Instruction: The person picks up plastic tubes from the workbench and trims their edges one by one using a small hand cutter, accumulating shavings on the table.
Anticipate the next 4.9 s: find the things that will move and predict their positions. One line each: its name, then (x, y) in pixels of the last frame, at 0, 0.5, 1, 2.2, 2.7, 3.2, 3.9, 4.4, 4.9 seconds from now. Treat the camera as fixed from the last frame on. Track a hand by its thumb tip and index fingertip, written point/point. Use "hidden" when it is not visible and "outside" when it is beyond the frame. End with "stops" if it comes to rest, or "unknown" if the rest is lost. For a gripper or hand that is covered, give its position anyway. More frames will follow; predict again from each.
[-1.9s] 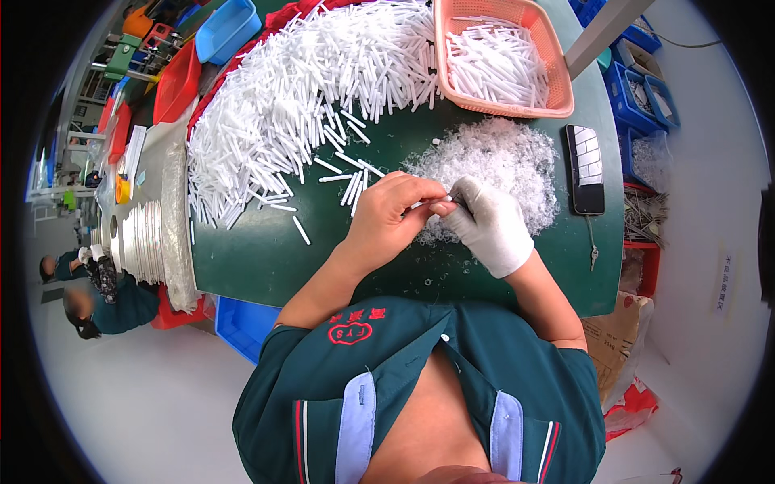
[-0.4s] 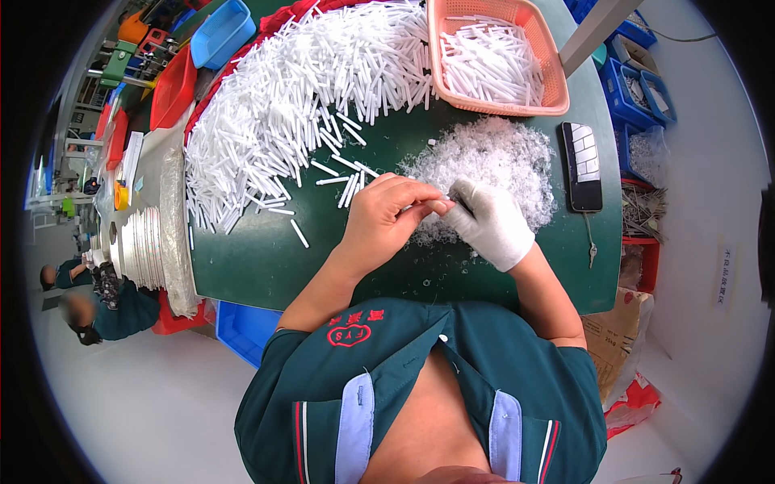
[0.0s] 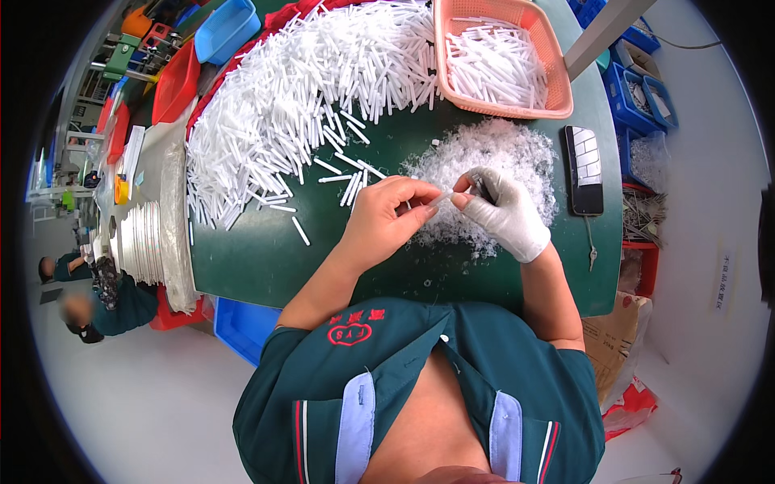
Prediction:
small red-handled cutter: (480, 194) (503, 214) (495, 219) (491, 208) (482, 218) (483, 189) (506, 209) (485, 224) (475, 186)
white plastic tube: (437, 200) (464, 174) (446, 181) hidden hidden hidden hidden hidden hidden
white plastic tube: hidden hidden hidden (402, 154) (440, 182) (436, 191) (473, 166) (428, 168) (418, 164)
left hand: (431, 210)/(435, 194) (416, 197)/(418, 189) (423, 190)/(421, 184) (405, 158)/(409, 142) (436, 191)/(438, 158) (451, 194)/(447, 184) (431, 212)/(440, 189) (430, 173)/(435, 163) (412, 163)/(421, 158)
right hand: (453, 198)/(460, 200) (489, 163)/(486, 173) (471, 171)/(468, 184) (458, 183)/(461, 187) (456, 177)/(450, 175) (455, 184)/(457, 187) (502, 156)/(499, 158) (461, 177)/(460, 185) (453, 189)/(460, 186)

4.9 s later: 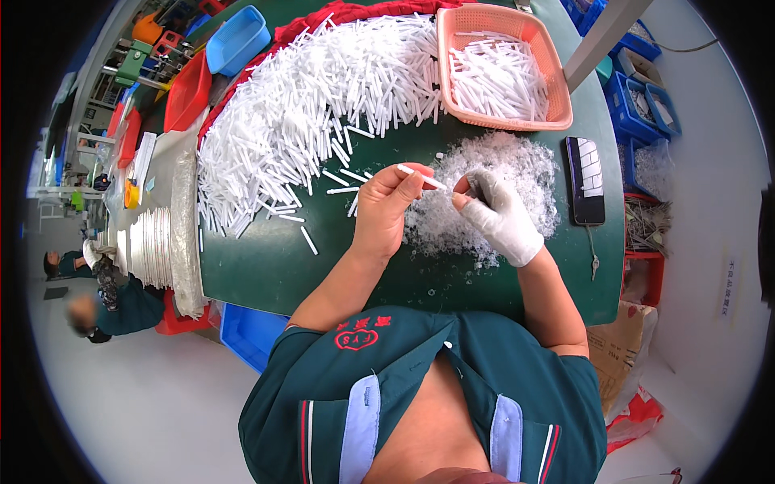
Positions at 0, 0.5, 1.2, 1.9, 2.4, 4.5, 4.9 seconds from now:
small red-handled cutter: (476, 197) (456, 214) (452, 216) (447, 230) (451, 212) (464, 206) (464, 206)
white plastic tube: (421, 177) (432, 187) (431, 191) (420, 183) (428, 187) (443, 200) (444, 202)
left hand: (415, 175)/(424, 171) (426, 178)/(438, 191) (426, 182)/(438, 194) (417, 173)/(429, 185) (425, 180)/(433, 190) (437, 205)/(441, 200) (436, 206)/(442, 201)
right hand: (455, 200)/(462, 198) (432, 223)/(450, 197) (434, 225)/(453, 204) (434, 247)/(452, 244) (433, 220)/(446, 206) (447, 208)/(464, 204) (447, 207)/(464, 208)

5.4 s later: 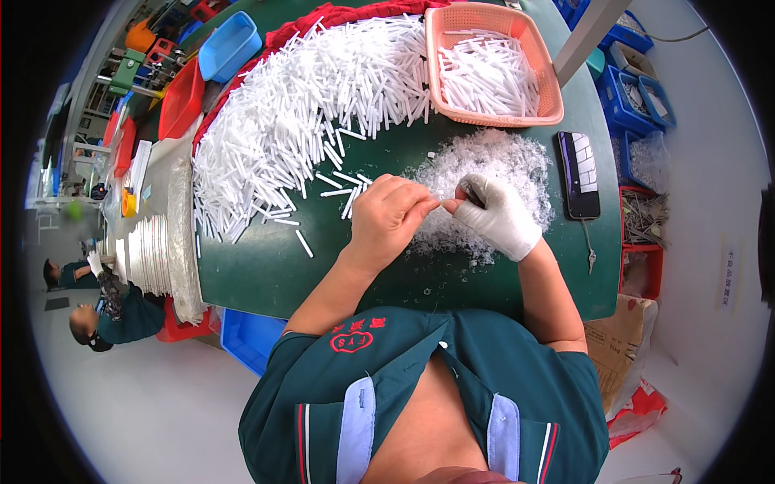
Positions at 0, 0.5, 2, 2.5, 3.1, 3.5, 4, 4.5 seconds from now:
small red-handled cutter: (475, 198) (533, 139) (491, 224) (495, 229) (500, 221) (504, 192) (455, 194) (471, 196)
white plastic tube: (438, 202) (479, 128) hidden hidden hidden hidden hidden hidden
white plastic tube: hidden hidden (443, 204) (463, 181) (453, 169) (472, 136) hidden hidden
white plastic tube: hidden hidden hidden hidden hidden hidden (387, 168) (429, 192)
left hand: (429, 203)/(426, 197) (391, 203)/(385, 200) (428, 216)/(431, 211) (419, 213)/(428, 208) (375, 182)/(369, 182) (365, 179)/(376, 170) (384, 181)/(388, 170) (422, 206)/(425, 193)
right hand: (448, 207)/(461, 204) (497, 129)/(502, 126) (460, 193)/(463, 194) (487, 170)/(484, 178) (476, 166)/(482, 183) (488, 128)/(479, 131) (449, 199)/(454, 191) (446, 201)/(449, 189)

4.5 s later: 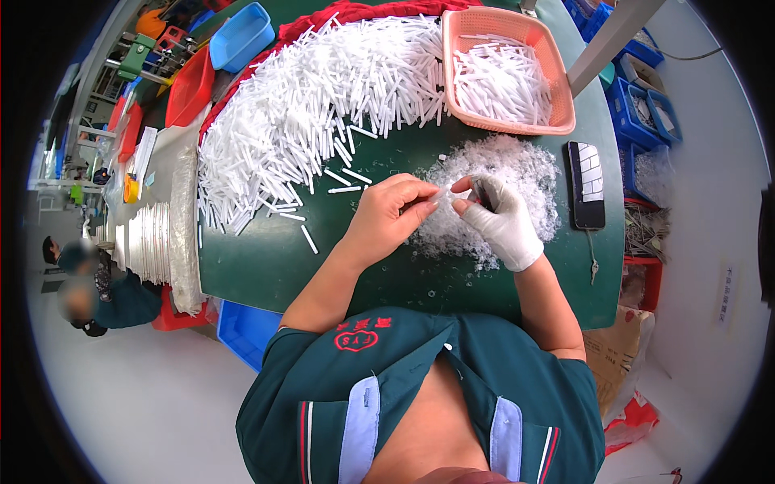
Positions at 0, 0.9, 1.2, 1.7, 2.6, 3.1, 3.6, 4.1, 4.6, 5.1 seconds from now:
small red-handled cutter: (481, 200) (502, 192) (462, 204) (459, 202) (487, 206) (464, 205) (463, 202) (463, 202) (468, 210) (482, 203)
left hand: (432, 207)/(435, 194) (440, 216)/(439, 209) (452, 214)/(445, 213) (452, 214)/(445, 211) (431, 208)/(433, 197) (443, 215)/(446, 207) (448, 215)/(449, 211) (446, 217)/(449, 213) (435, 212)/(440, 204) (431, 210)/(437, 204)
right hand: (456, 204)/(459, 192) (478, 188)/(487, 182) (450, 211)/(464, 192) (452, 211)/(464, 190) (466, 208)/(472, 218) (449, 207)/(464, 199) (449, 205)/(468, 198) (452, 204)/(470, 200) (448, 208)/(460, 214) (461, 204)/(462, 197)

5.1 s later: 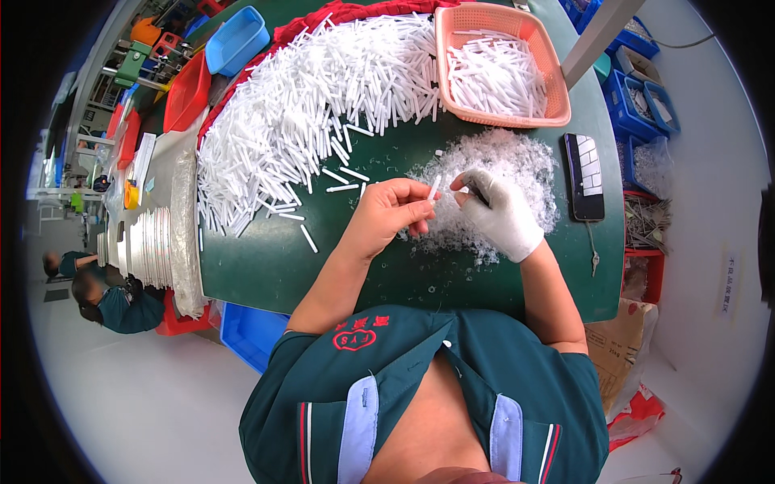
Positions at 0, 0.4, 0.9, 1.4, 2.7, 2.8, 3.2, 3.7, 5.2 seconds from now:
small red-handled cutter: (480, 196) (507, 207) (496, 215) (489, 201) (480, 227) (483, 228) (468, 194) (464, 199) (529, 124)
white plastic tube: (434, 190) (462, 187) (456, 180) (447, 191) (425, 183) (426, 182) (444, 194) (446, 194) (504, 110)
left hand: (429, 204)/(435, 198) (430, 205)/(435, 208) (434, 211)/(433, 185) (435, 196)/(436, 196) (430, 189)/(428, 187) (431, 190)/(428, 188) (437, 200)/(438, 191) (432, 201)/(439, 193) (362, 195)/(357, 187)
right hand: (459, 197)/(460, 191) (480, 171)/(480, 172) (480, 167)/(479, 169) (463, 181)/(460, 177) (451, 187)/(455, 191) (449, 189)/(455, 193) (446, 200)/(462, 198) (448, 201)/(460, 198) (501, 119)/(510, 108)

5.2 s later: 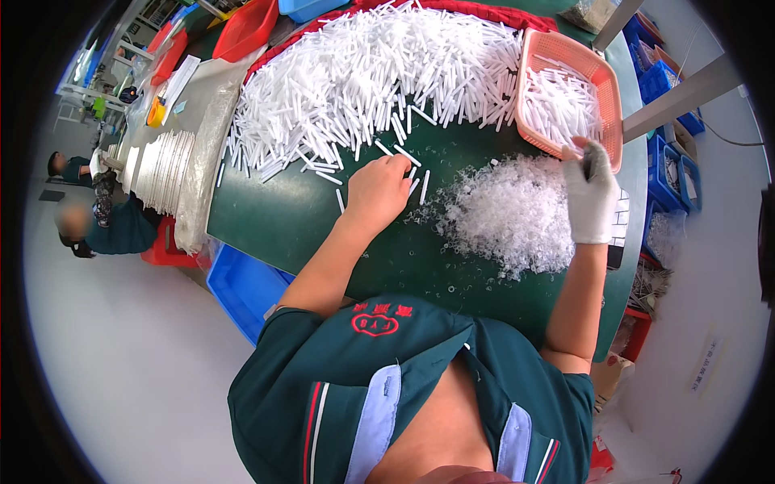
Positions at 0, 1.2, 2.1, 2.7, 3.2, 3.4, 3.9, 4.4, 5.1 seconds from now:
small red-handled cutter: (587, 166) (535, 243) hidden hidden hidden hidden hidden hidden hidden
white plastic tube: hidden (506, 213) (514, 192) (510, 201) (504, 200) (500, 196) hidden hidden hidden
left hand: (407, 179)/(405, 170) (470, 212)/(479, 205) (503, 208)/(510, 208) (492, 212)/(506, 214) (494, 216)/(505, 212) (492, 206)/(495, 201) (471, 185)/(473, 177) (473, 180)/(473, 175) (497, 211)/(502, 202)
right hand: (565, 152)/(574, 145) (523, 197)/(522, 201) (507, 201)/(513, 198) (507, 201)/(515, 204) (509, 201)/(513, 208) (513, 197)/(514, 207) (550, 182)/(546, 209) (513, 200)/(522, 202) (515, 202)/(520, 196)

